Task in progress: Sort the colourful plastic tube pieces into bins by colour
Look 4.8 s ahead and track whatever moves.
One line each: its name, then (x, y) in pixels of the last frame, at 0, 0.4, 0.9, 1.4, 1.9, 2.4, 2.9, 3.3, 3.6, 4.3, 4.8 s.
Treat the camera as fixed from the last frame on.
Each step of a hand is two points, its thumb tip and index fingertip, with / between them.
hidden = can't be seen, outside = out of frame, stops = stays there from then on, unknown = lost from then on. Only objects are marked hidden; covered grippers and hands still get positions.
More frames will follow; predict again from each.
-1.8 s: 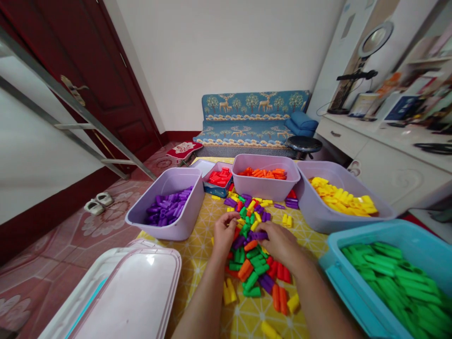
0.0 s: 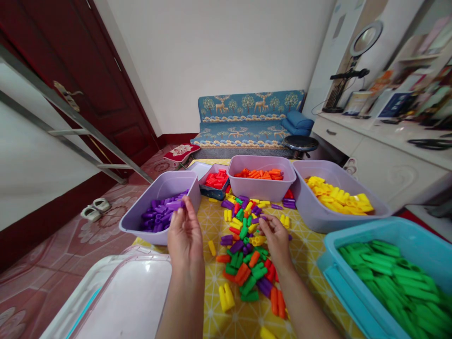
purple tube piece: (260, 216) (259, 217) (258, 219) (175, 201) hidden hidden hidden hidden hidden hidden hidden
yellow tube piece: hidden hidden hidden hidden (236, 224) (236, 224) (238, 222) (239, 226) (239, 228) (257, 224) hidden
left hand: (184, 207)/(179, 203) (163, 209)/(172, 197) (252, 233)/(256, 220) (179, 207)/(180, 200) (197, 206)/(203, 200) (230, 230)/(236, 211) (240, 231)/(239, 209) (238, 234)/(246, 221) (240, 233)/(249, 223) (242, 218)/(239, 207) (244, 220)/(245, 214)
right hand: (261, 219)/(261, 217) (261, 220)/(260, 217) (257, 222)/(256, 219) (258, 222)/(252, 221) (260, 221)/(253, 220) (262, 219)/(254, 220) (262, 219)/(254, 219) (259, 220)/(252, 219) (256, 221)/(250, 219) (254, 223)/(250, 219) (295, 205)/(288, 200)

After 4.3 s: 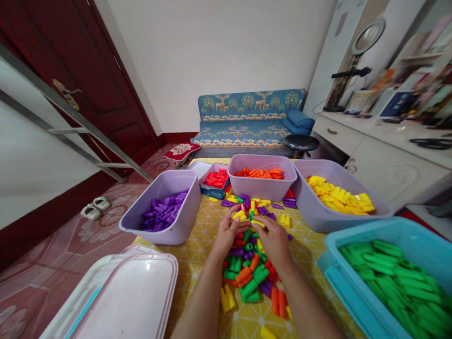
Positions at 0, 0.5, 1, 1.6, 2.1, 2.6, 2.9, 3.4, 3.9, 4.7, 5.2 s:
yellow tube piece: (239, 215) (243, 218) (246, 221) (254, 218) hidden hidden hidden hidden hidden hidden hidden
green tube piece: hidden hidden hidden hidden (247, 223) (243, 226) (245, 219) (250, 222) (358, 214) hidden hidden
yellow double tube piece: (285, 220) (285, 220) (285, 220) (285, 220) (285, 220) (285, 220) (285, 220) (285, 220) (285, 220) (283, 217) (253, 224)
left hand: (243, 217)/(240, 206) (245, 220)/(245, 213) (247, 224)/(247, 230) (244, 227)/(247, 217) (244, 228)/(246, 217) (245, 230)/(248, 219) (244, 222)/(248, 225) (248, 225)/(250, 233) (244, 220)/(248, 227) (254, 241)/(258, 232) (245, 223)/(247, 218)
right hand: (255, 223)/(251, 219) (297, 204)/(290, 200) (267, 247)/(261, 237) (257, 222)/(258, 214) (264, 221)/(262, 210) (259, 224)/(254, 223) (254, 232)/(249, 223) (248, 226)/(247, 217) (376, 219)/(356, 212) (278, 229)/(273, 215) (259, 221)/(254, 218)

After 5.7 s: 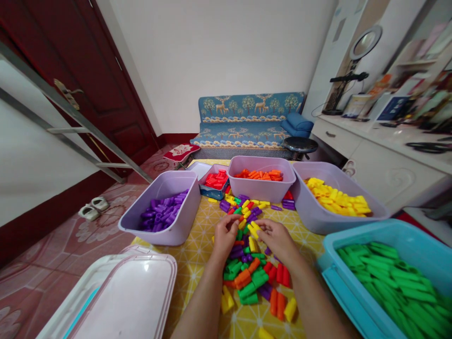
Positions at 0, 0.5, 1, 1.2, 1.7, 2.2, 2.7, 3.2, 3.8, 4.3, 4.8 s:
purple tube piece: hidden hidden hidden hidden hidden (237, 226) (185, 192) hidden hidden hidden hidden
purple tube piece: hidden hidden hidden hidden hidden hidden (229, 223) (229, 223) (244, 218) (224, 197) hidden
left hand: (239, 221)/(241, 218) (234, 215)/(233, 204) (255, 217)/(250, 203) (256, 231)/(256, 217) (246, 223)/(244, 207) (248, 223)/(249, 211) (196, 197)/(188, 190) (218, 204)/(216, 195) (244, 222)/(247, 214) (225, 202)/(218, 193) (175, 203)/(189, 190)
right hand: (257, 229)/(254, 222) (266, 219)/(267, 214) (262, 223)/(270, 209) (261, 229)/(264, 210) (257, 226)/(253, 217) (258, 224)/(251, 222) (262, 222)/(255, 220) (262, 221)/(255, 220) (254, 224)/(253, 216) (254, 225)/(252, 219) (255, 225)/(253, 220)

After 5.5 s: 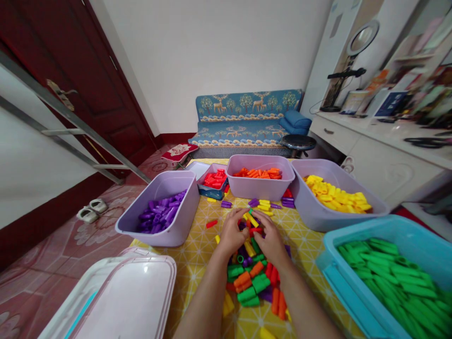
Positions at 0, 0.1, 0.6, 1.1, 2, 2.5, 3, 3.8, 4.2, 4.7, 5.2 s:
yellow tube piece: hidden hidden hidden hidden (263, 213) (261, 214) (259, 226) (257, 220) (255, 227) (342, 180) hidden
left hand: (246, 230)/(252, 209) (248, 230)/(252, 210) (246, 219)/(248, 216) (247, 220)/(250, 216) (256, 233)/(252, 218) (249, 233)/(251, 219) (247, 231)/(251, 218) (249, 226)/(250, 209) (245, 220)/(251, 217) (246, 220)/(248, 215) (244, 218)/(245, 216)
right hand: (258, 232)/(251, 212) (256, 231)/(251, 213) (263, 220)/(261, 217) (253, 225)/(254, 214) (263, 221)/(265, 207) (263, 219)/(258, 210) (264, 220)/(261, 217) (259, 223)/(255, 216) (254, 232)/(251, 225) (259, 217)/(259, 213) (252, 228)/(250, 223)

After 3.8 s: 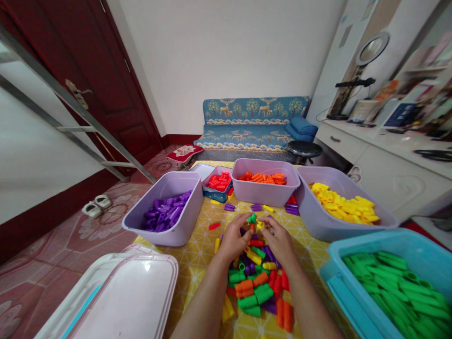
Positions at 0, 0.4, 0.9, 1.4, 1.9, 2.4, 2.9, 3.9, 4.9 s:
yellow tube piece: (260, 225) (258, 232) (349, 189) hidden hidden hidden hidden hidden hidden
left hand: (253, 231)/(254, 214) (249, 224)/(255, 221) (249, 224)/(252, 219) (247, 222)/(249, 220) stops
right hand: (263, 228)/(259, 221) (257, 237)/(255, 229) (263, 222)/(263, 217) (255, 232)/(253, 227) (279, 216)/(281, 207) (283, 209)/(290, 198) (288, 215)/(288, 213) (290, 206)/(291, 202) (287, 208)/(289, 203)

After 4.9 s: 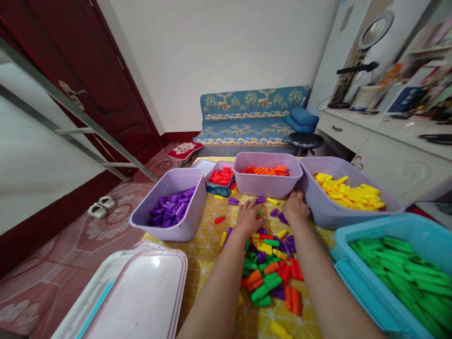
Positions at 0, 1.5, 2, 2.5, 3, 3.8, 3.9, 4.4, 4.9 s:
right hand: (292, 199)/(293, 194) (268, 213)/(265, 216) (261, 210)/(263, 213) unknown

